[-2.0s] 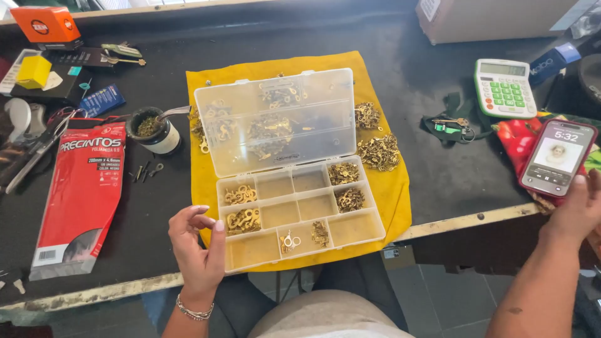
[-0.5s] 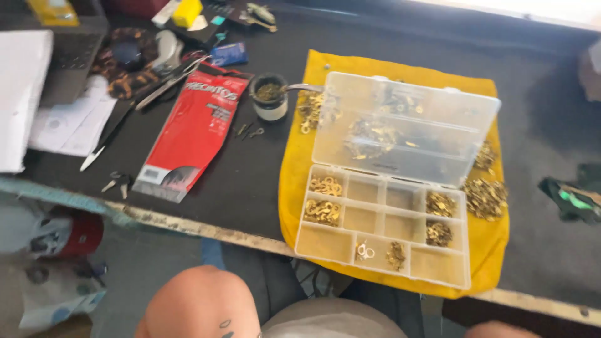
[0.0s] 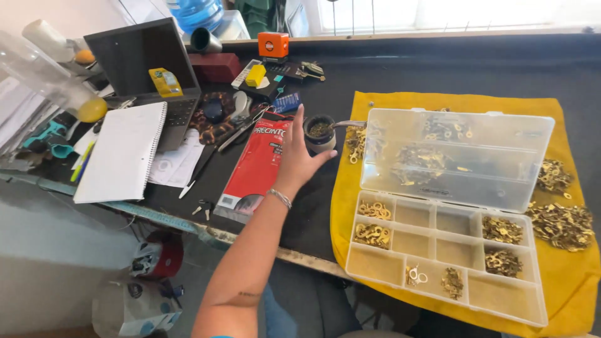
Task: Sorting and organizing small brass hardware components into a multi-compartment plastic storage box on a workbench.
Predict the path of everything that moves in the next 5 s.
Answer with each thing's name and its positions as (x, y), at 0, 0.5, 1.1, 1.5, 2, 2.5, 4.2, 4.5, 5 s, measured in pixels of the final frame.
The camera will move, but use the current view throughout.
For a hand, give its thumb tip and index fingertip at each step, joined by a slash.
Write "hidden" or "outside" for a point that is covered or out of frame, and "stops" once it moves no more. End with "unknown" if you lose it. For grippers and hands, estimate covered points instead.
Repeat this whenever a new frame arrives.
clear plastic compartment box: (445, 207) (445, 207) (443, 199) (443, 198) (341, 187) (333, 183) (326, 186) (329, 184) (333, 183)
mate cup with metal straw: (320, 135) (312, 100) (310, 85) stops
left hand: (337, 154)/(300, 105) (323, 104)/(292, 76) (327, 90)/(306, 78) (363, 168)/(370, 173) (270, 167)/(281, 171) (265, 172)/(274, 176) (273, 174)/(278, 176) (274, 174)/(277, 174) (277, 171)/(278, 168)

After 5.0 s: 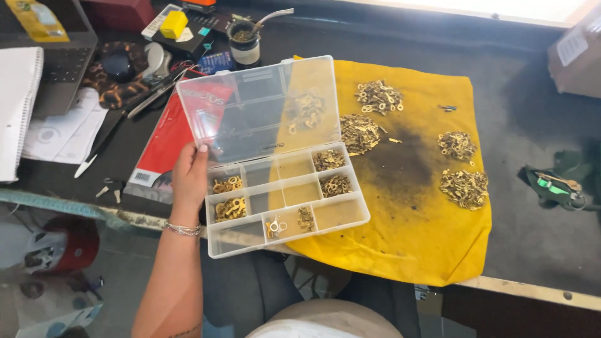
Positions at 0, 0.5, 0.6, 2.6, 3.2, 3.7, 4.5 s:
clear plastic compartment box: (274, 157) (270, 160) (267, 159) (267, 158) (262, 161) (257, 160) (274, 165)
left hand: (208, 144)/(210, 140) (204, 150)/(205, 148) (204, 149)/(207, 148) (207, 150)/(212, 151) (199, 150)/(206, 151) (193, 151)/(195, 147) (190, 148)/(201, 159)

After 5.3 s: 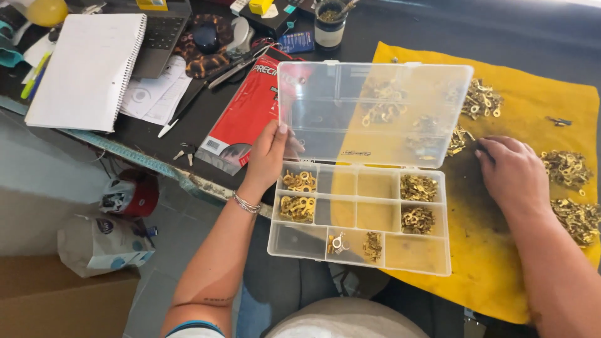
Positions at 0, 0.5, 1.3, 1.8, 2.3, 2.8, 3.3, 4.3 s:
clear plastic compartment box: (362, 167) (373, 172) (374, 175) (376, 173) (380, 173) (384, 175) (389, 177) (389, 177)
small brass piece: hidden hidden hidden (482, 153) (481, 153) hidden hidden (401, 193)
left hand: (285, 126)/(292, 141) (308, 130)/(305, 132) (308, 39)/(311, 50) (317, 51)/(340, 64) (325, 56)/(337, 65) (334, 59)/(348, 68) (350, 64)/(352, 53) (397, 198)/(397, 193)
right hand: (480, 153)/(481, 142) (471, 156)/(474, 150) (474, 155)/(480, 143) (491, 152)/(493, 142) (485, 158)/(487, 154) (488, 158)/(491, 155) (515, 148)/(516, 145) (406, 206)/(412, 199)

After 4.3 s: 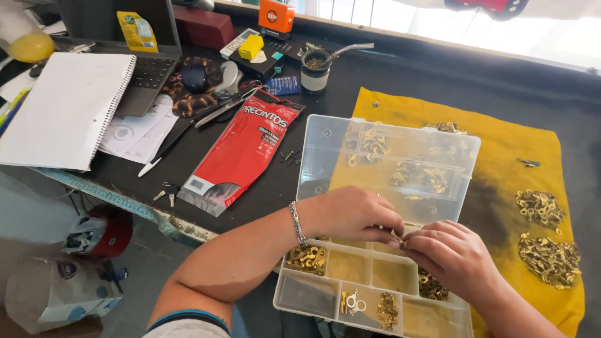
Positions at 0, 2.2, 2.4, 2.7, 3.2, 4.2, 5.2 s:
small brass piece: (397, 238) (388, 224) (384, 223) (380, 219) (372, 226) hidden (360, 235)
small brass piece: (473, 176) (473, 176) (473, 176) (473, 176) hidden hidden (431, 197)
left hand: (395, 244)/(394, 237) (384, 225)/(381, 221) (381, 222)/(377, 219) (377, 220)/(375, 216) (367, 228)/(364, 221) (368, 232)/(367, 228) (405, 218)/(407, 205)

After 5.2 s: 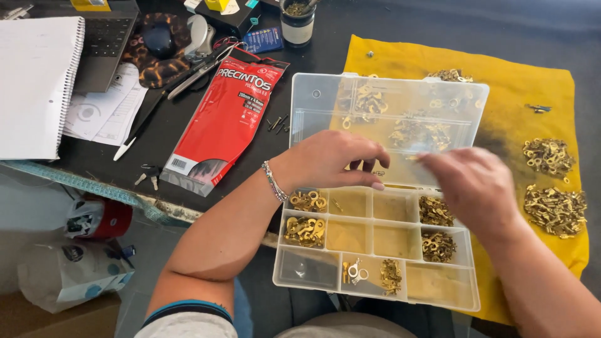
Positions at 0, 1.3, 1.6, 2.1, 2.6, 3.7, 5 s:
small brass piece: (412, 158) (353, 198) stops
left hand: (381, 186)/(383, 171) (369, 189)/(364, 188) (374, 178)/(371, 177) (374, 172)/(373, 172) (377, 173)/(380, 168) (356, 200)/(347, 198) (388, 193)/(388, 183)
right hand: (433, 164)/(424, 162) (463, 150)/(457, 142) (461, 148)/(457, 144) (463, 146)/(466, 137) (504, 121)/(507, 121) (459, 150)/(461, 141) (415, 184)/(415, 179)

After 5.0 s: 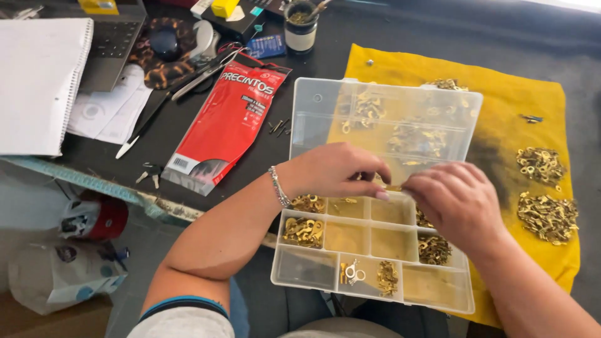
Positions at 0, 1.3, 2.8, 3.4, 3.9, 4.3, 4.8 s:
small brass piece: hidden hidden hidden hidden (431, 172) (391, 189) hidden
left hand: (385, 195)/(385, 185) (372, 183)/(358, 182) (350, 199)/(342, 198) (358, 195)/(356, 194) (379, 191)/(381, 179) (368, 194)/(361, 195) (353, 195)/(350, 189)
right hand: (411, 187)/(411, 182) (456, 149)/(456, 145) (471, 145)/(476, 141) (458, 151)/(456, 147) (443, 168)/(441, 173) (407, 192)/(410, 183) (457, 150)/(457, 139)

